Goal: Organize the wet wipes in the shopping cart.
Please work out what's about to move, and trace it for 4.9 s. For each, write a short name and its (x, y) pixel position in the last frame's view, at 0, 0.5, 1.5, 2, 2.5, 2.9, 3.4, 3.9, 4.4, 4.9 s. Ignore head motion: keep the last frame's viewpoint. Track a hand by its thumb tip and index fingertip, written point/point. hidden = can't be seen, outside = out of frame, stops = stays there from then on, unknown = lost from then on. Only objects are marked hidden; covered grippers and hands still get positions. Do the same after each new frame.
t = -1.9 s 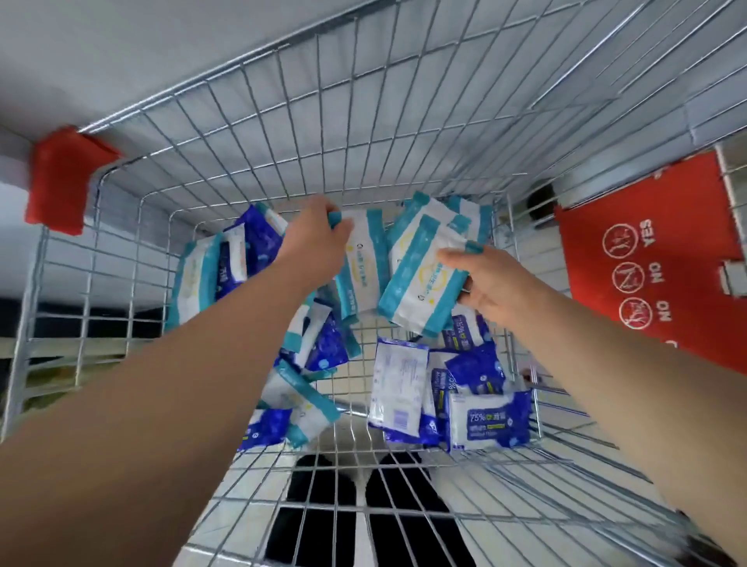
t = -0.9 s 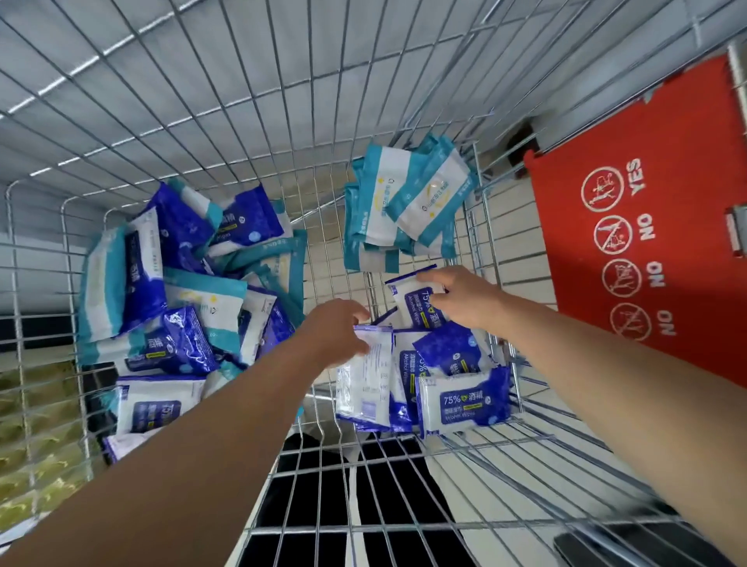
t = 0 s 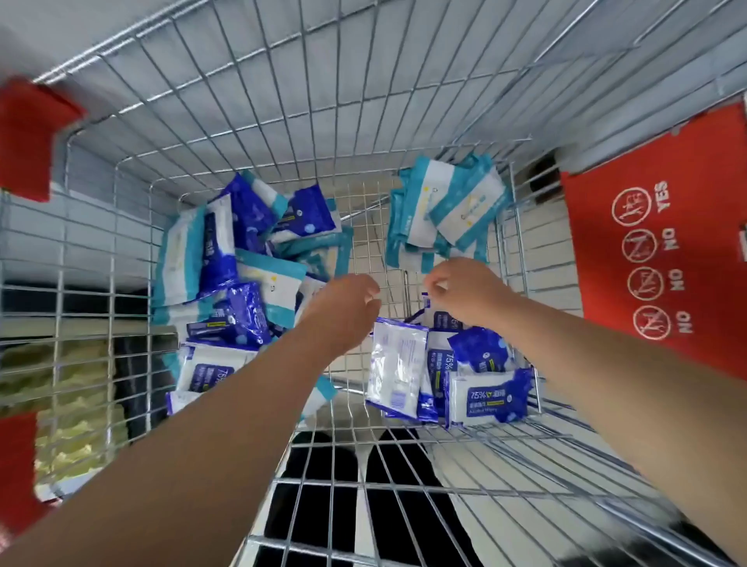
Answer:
pair of blue alcohol wipes packs: (218, 243) (216, 242) (241, 259) (338, 208) (446, 201) (433, 202) stops
teal and white wipes pack: (180, 257) (183, 245) (174, 273) (175, 242) (272, 237) (274, 258) (214, 260) (314, 251) (444, 368) (449, 379)
teal and white wipes pack: (271, 286) (271, 286) (271, 286) (271, 286) (271, 286) (271, 286) (263, 294) (374, 275) (510, 385) (517, 387)
left hand: (373, 297)/(378, 291) (186, 270)/(167, 255) (138, 301)/(148, 235) (189, 309)/(188, 245) (241, 293)/(268, 221) (267, 290)/(229, 240) (221, 283)/(202, 287) (316, 294)/(273, 223) (426, 371)/(431, 324) (376, 308)/(380, 289)
right hand: (441, 281)/(431, 296) (230, 239)/(239, 255) (241, 273)/(244, 256) (339, 228)/(341, 212) (449, 220)/(450, 214) (336, 282)/(334, 289) (286, 276)/(273, 276) (368, 251)/(358, 247) (506, 344)/(505, 347) (466, 293)/(453, 296)

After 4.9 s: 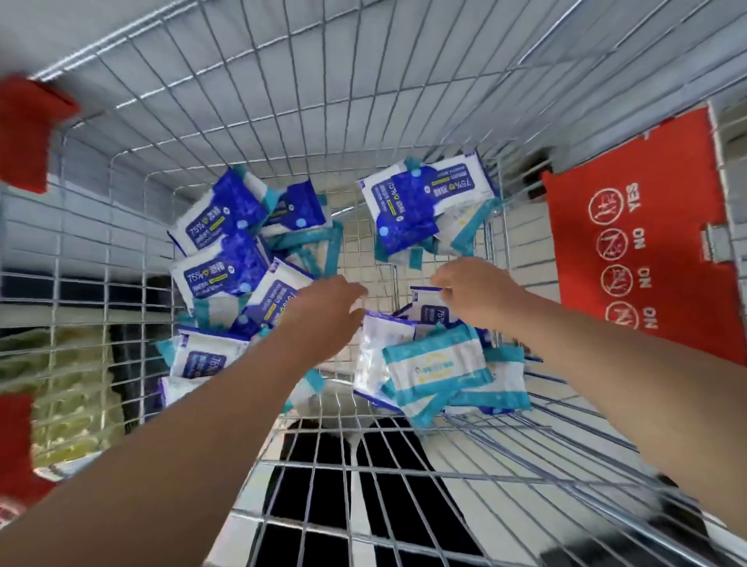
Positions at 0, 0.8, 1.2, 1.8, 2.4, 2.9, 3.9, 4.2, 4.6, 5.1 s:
blue alcohol wipes pack: (275, 298) (305, 270) (310, 302) (406, 213) (471, 219) hidden hidden hidden hidden hidden
blue alcohol wipes packs: (218, 213) (219, 215) (234, 223) (271, 195) (454, 188) (464, 178) (456, 163) stops
blue alcohol wipes pack: (294, 208) (294, 208) (294, 208) (294, 208) (294, 208) (294, 208) (294, 206) (277, 211) (343, 225) (465, 192)
blue alcohol wipes pack: (219, 269) (219, 269) (219, 269) (219, 269) (219, 269) (219, 269) (243, 269) (239, 266) (260, 247) (361, 210)
left hand: (362, 300)/(368, 282) (197, 243)/(184, 230) (223, 241)/(196, 228) (255, 211)/(251, 180) (442, 192)/(442, 172) (438, 174)/(418, 150) (231, 281)/(217, 251) (227, 274)/(216, 256) (245, 251)/(233, 241) (342, 209)/(330, 205)
right hand: (450, 287)/(439, 290) (308, 256)/(312, 248) (310, 292)/(314, 287) (419, 211)/(422, 208) (497, 186)/(493, 178) (490, 187)/(491, 193) (295, 229)/(300, 211) (291, 214)/(299, 202) (379, 221)/(371, 220) (499, 216)/(484, 195)

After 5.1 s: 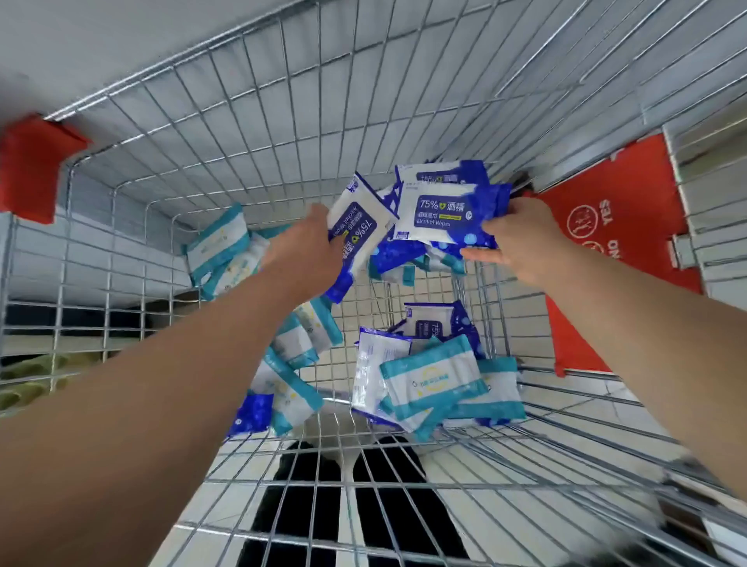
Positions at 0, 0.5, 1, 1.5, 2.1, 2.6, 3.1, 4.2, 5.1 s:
teal and white wipes pack: (432, 378) (432, 378) (432, 378) (432, 378) (432, 378) (431, 380) (428, 395) (466, 267) (480, 288)
blue alcohol wipes pack: (451, 212) (462, 187) (472, 187) (452, 192) (456, 206) stops
blue alcohol wipes pack: (354, 231) (399, 204) (356, 203) (391, 198) (399, 212) (341, 307) (333, 345) (396, 363) (411, 394)
left hand: (336, 230)/(324, 227) (380, 213)/(371, 203) (342, 205)/(329, 197) (396, 197)/(383, 197) (417, 204)/(410, 207) (365, 309)/(358, 297) (357, 347)/(353, 332) (402, 360)/(390, 338) (424, 221)/(386, 214)
right hand: (483, 233)/(469, 214) (473, 216)/(480, 201) (488, 207)/(490, 195) (468, 214)/(466, 207) (438, 233)/(442, 235) (454, 357)/(444, 326) (434, 375)/(434, 354) (515, 262)/(510, 254) (534, 277)/(524, 275)

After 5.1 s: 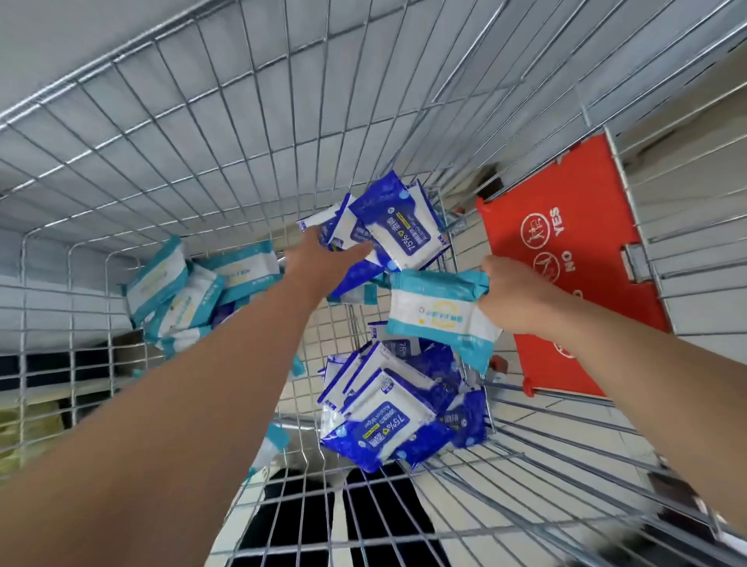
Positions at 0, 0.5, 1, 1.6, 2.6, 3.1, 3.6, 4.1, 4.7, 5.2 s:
pair of blue alcohol wipes packs: (338, 240) (358, 225) (290, 245) (267, 286) (321, 332) (391, 411) hidden hidden hidden hidden
teal and white wipes pack: (438, 309) (435, 300) (397, 279) (358, 227) (357, 237) stops
blue alcohol wipes pack: (400, 222) (400, 222) (400, 222) (409, 239) (467, 369) (430, 412) stops
teal and white wipes pack: (156, 281) (156, 281) (156, 281) (156, 281) (156, 281) (156, 281) (156, 281) (161, 275) (199, 295) (175, 288)
bunch of teal wipes packs: (262, 345) (262, 345) (262, 345) (262, 345) (262, 345) (262, 345) (253, 338) (246, 332) (254, 306) (237, 299)
left hand: (374, 240)/(337, 234) (400, 229)/(356, 231) (285, 234)/(254, 209) (268, 276)/(259, 259) (320, 324)/(325, 290) (432, 399)/(411, 337) (282, 329)/(275, 304) (147, 314)/(134, 280) (200, 319)/(174, 309) (165, 296)/(153, 288)
right hand: (493, 292)/(483, 291) (484, 290)/(479, 287) (450, 266)/(437, 259) (423, 205)/(417, 191) (471, 331)/(489, 339) (472, 351)/(448, 343) (371, 291)/(366, 281) (237, 327)/(247, 299) (252, 283)/(270, 267) (241, 274)/(249, 258)

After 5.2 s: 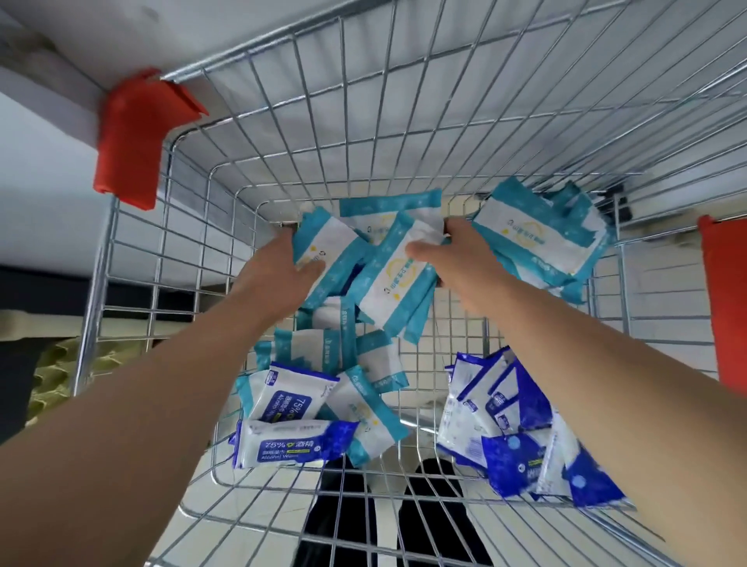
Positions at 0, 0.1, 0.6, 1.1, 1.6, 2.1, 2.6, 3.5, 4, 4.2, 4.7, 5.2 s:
teal and white wipes pack: (327, 251) (331, 233) (523, 218) (577, 212) stops
bunch of teal wipes packs: (397, 276) (421, 269) (603, 241) (614, 240) (625, 222) stops
blue alcohol wipes pack: hidden hidden (316, 259) (316, 259) (316, 259) (332, 264) (367, 265) (269, 432) (397, 377) (545, 398) (598, 415) (598, 415)
blue alcohol wipes pack: (291, 396) (291, 396) (291, 396) (291, 396) (291, 396) (291, 396) (291, 396) (265, 383) (329, 360) (464, 396) (539, 446) (532, 446)
blue alcohol wipes pack: (294, 443) (294, 443) (294, 443) (294, 443) (294, 443) (294, 443) (294, 443) (319, 436) (458, 408) (629, 428) (654, 485) (630, 483)
left hand: (321, 258)/(305, 247) (323, 230)/(305, 223) (510, 224)/(524, 222) (566, 222)/(545, 204) (428, 255)/(417, 246) (323, 322)/(304, 295) (322, 400)/(291, 353) (255, 367)/(247, 364) (308, 333)/(302, 323) (440, 366)/(435, 353) (539, 429)/(521, 379) (395, 347)/(383, 329)
right hand: (406, 251)/(416, 235) (439, 245)/(448, 230) (639, 233)/(635, 224) (627, 251)/(606, 246) (539, 242)/(533, 236) (369, 288)/(370, 283) (393, 278)/(397, 277) (345, 425)/(329, 395) (478, 402)/(470, 377) (641, 418)/(612, 376) (642, 440)/(624, 412) (535, 324)/(528, 307)

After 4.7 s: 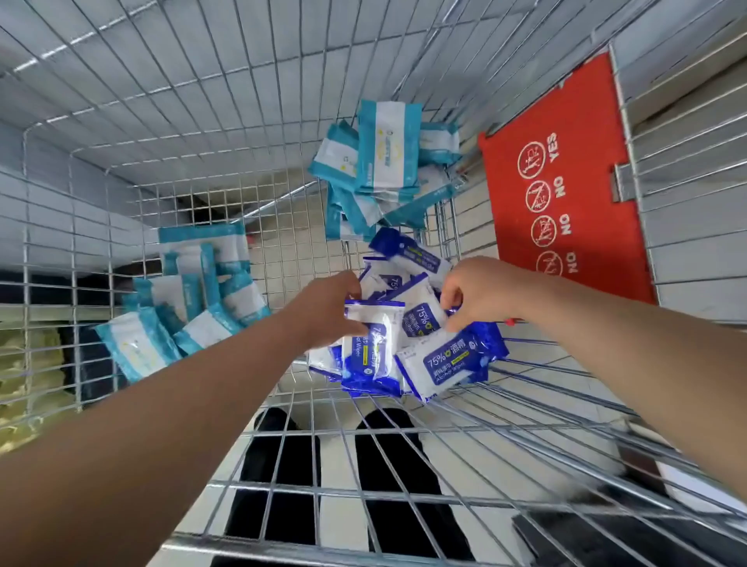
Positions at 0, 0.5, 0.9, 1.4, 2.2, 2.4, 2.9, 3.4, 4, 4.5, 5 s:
bunch of teal wipes packs: (138, 344) (138, 344) (138, 344) (140, 350) (163, 281) (161, 278) (216, 199) (258, 216) (272, 264) (245, 213) (324, 137)
bunch of teal wipes packs: (211, 331) (211, 331) (211, 331) (201, 337) (216, 255) (217, 256) (275, 179) (288, 160) (277, 154) (277, 154) hidden
teal and white wipes pack: hidden hidden hidden hidden hidden hidden hidden (309, 238) (307, 237) (308, 204) (375, 136)
left hand: (368, 330)/(358, 294) (228, 274)/(224, 264) (150, 330)/(139, 284) (160, 329)/(155, 298) (170, 265)/(148, 235) (171, 264)/(156, 236) (222, 178)/(196, 151) (254, 210)/(211, 175) (273, 284)/(259, 252) (259, 223)/(233, 202) (311, 145)/(306, 135)
right hand: (447, 325)/(441, 308) (339, 238)/(345, 227) (210, 303)/(222, 268) (221, 329)/(239, 318) (235, 243)/(230, 229) (227, 246)/(229, 228) (285, 167)/(290, 160) (319, 182)/(326, 154) (313, 241)/(337, 231) (315, 206)/(331, 200) (406, 161)/(400, 170)

